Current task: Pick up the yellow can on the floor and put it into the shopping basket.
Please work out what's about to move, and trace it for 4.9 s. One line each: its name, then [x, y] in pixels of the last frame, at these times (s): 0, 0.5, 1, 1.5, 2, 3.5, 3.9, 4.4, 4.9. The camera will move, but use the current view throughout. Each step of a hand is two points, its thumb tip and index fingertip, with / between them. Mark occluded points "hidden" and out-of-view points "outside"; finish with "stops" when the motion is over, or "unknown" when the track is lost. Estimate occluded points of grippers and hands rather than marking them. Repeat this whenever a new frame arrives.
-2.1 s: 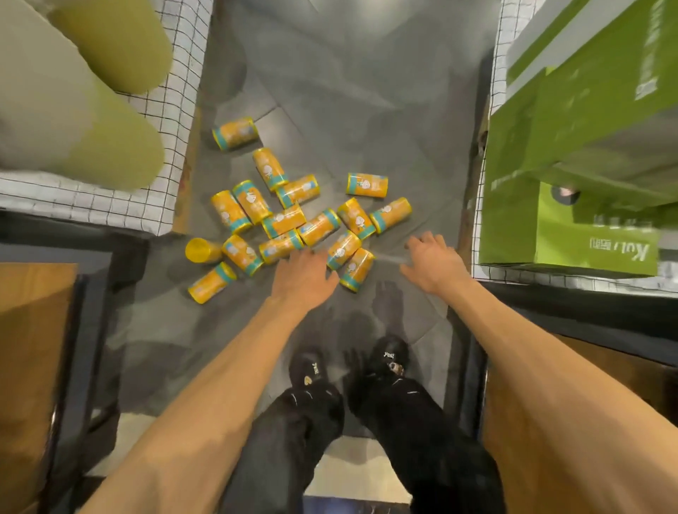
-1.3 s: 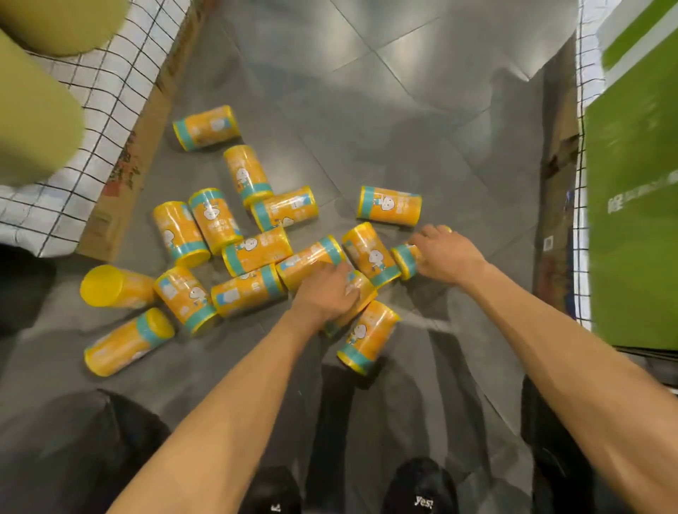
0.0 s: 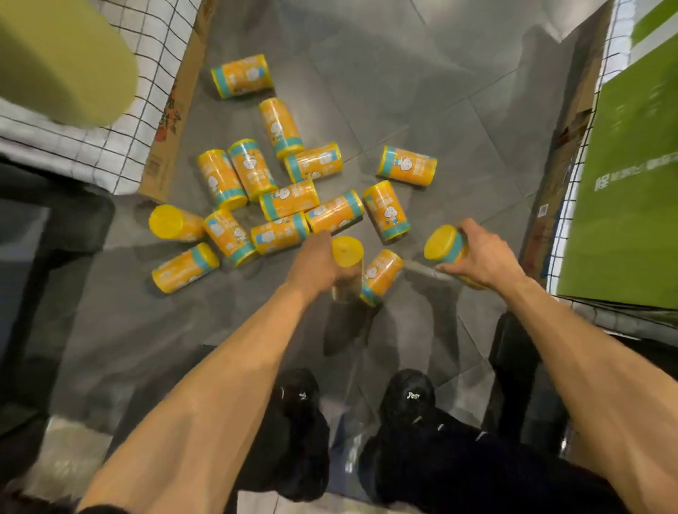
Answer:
yellow can with teal band: [346, 265] hidden hidden hidden hidden outside outside outside outside
yellow can with teal band: [458, 255] [473, 252] hidden hidden hidden outside outside outside outside
left hand: [360, 271]/[337, 258] [214, 479]/[89, 379] unknown
right hand: [436, 269]/[456, 235] [448, 353]/[477, 146] unknown

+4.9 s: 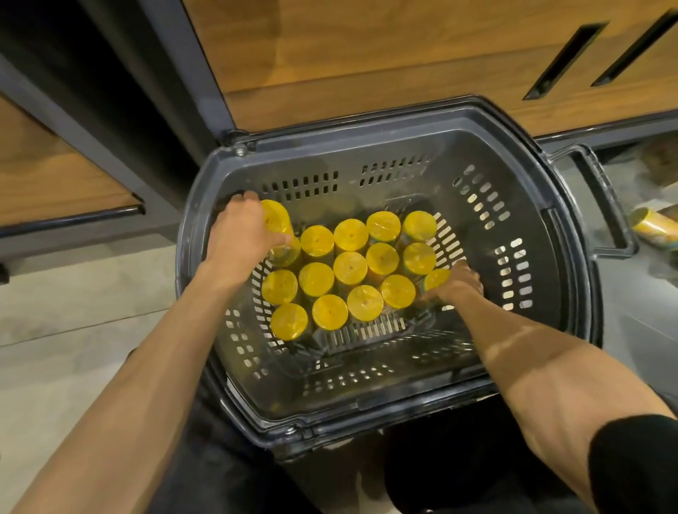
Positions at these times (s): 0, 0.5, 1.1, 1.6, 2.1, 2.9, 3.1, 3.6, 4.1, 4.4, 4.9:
yellow can with teal band: [434, 285] [439, 284] [450, 284] stops
right hand: [424, 297]/[459, 270] [449, 276]/[461, 261] unknown

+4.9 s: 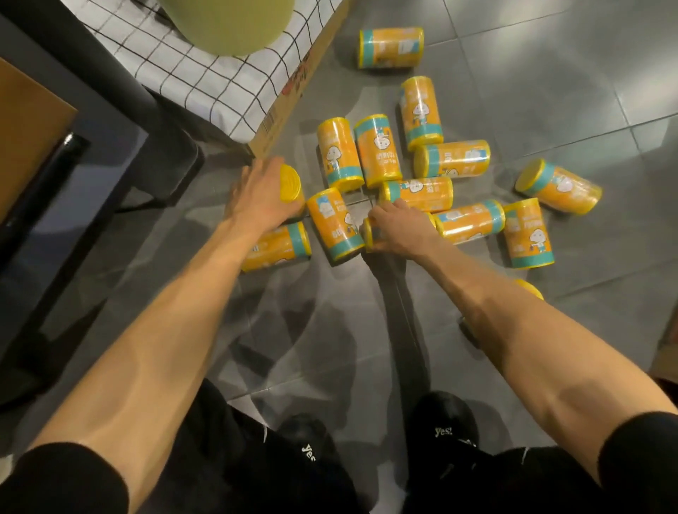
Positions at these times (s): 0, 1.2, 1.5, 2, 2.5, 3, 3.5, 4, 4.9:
yellow can with teal band: [286, 188] [109, 163] hidden hidden hidden hidden hidden hidden outside
yellow can with teal band: [394, 233] [520, 169] hidden hidden hidden hidden hidden hidden outside
left hand: [300, 205]/[280, 165] [173, 214]/[25, 69] unknown
right hand: [368, 247]/[374, 217] [474, 207]/[487, 88] unknown

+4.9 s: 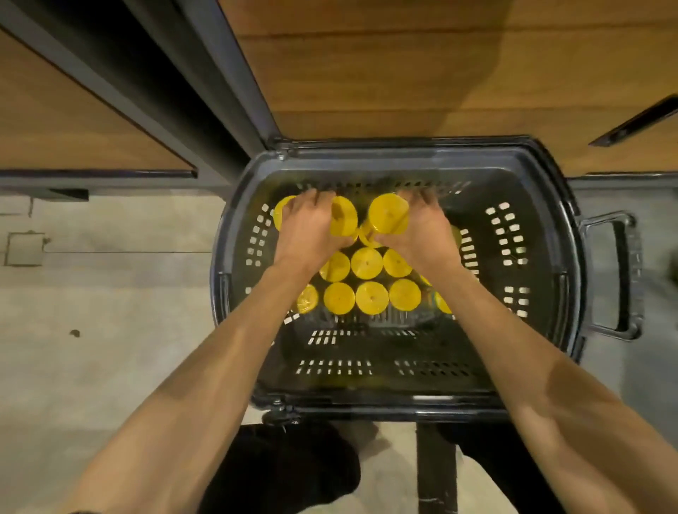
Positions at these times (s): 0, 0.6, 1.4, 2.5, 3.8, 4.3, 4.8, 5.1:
left hand: [353, 240]/[330, 195] [353, 238]/[332, 194] [447, 155]/[404, 75] unknown
right hand: [374, 238]/[398, 197] [366, 236]/[392, 197] [593, 222]/[585, 171] unknown

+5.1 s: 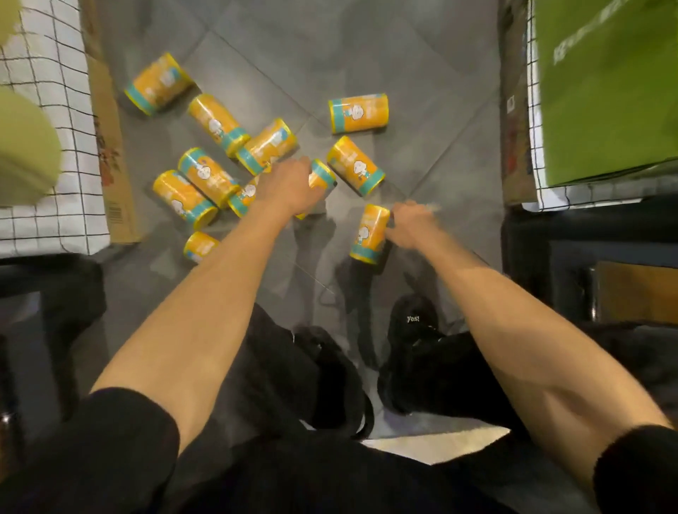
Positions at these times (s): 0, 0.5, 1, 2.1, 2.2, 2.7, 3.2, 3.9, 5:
yellow can with teal band: [316, 184] [314, 189] [309, 215] hidden hidden hidden hidden hidden outside
yellow can with teal band: [371, 233] [365, 233] [363, 233] hidden hidden hidden hidden hidden outside
left hand: [321, 185]/[306, 172] [330, 181]/[314, 161] [329, 201]/[303, 195] unknown
right hand: [387, 227]/[395, 216] [363, 215]/[387, 214] [355, 215]/[373, 218] unknown

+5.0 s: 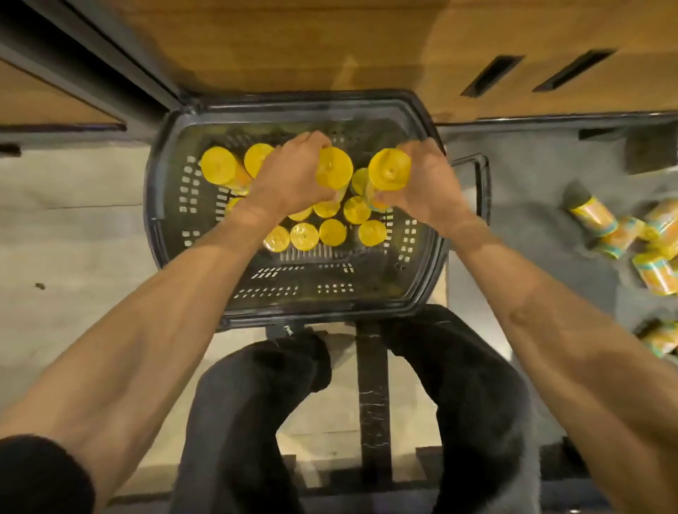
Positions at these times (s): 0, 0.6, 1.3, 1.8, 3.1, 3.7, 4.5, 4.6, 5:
yellow can with teal band: [387, 176] [369, 168] [378, 171] [378, 171] hidden hidden hidden hidden hidden
left hand: [338, 198]/[325, 146] [339, 180]/[330, 142] [326, 174]/[324, 151] [583, 97]/outside unknown
right hand: [375, 198]/[397, 154] [356, 188]/[376, 158] [390, 179]/[409, 155] outside unknown

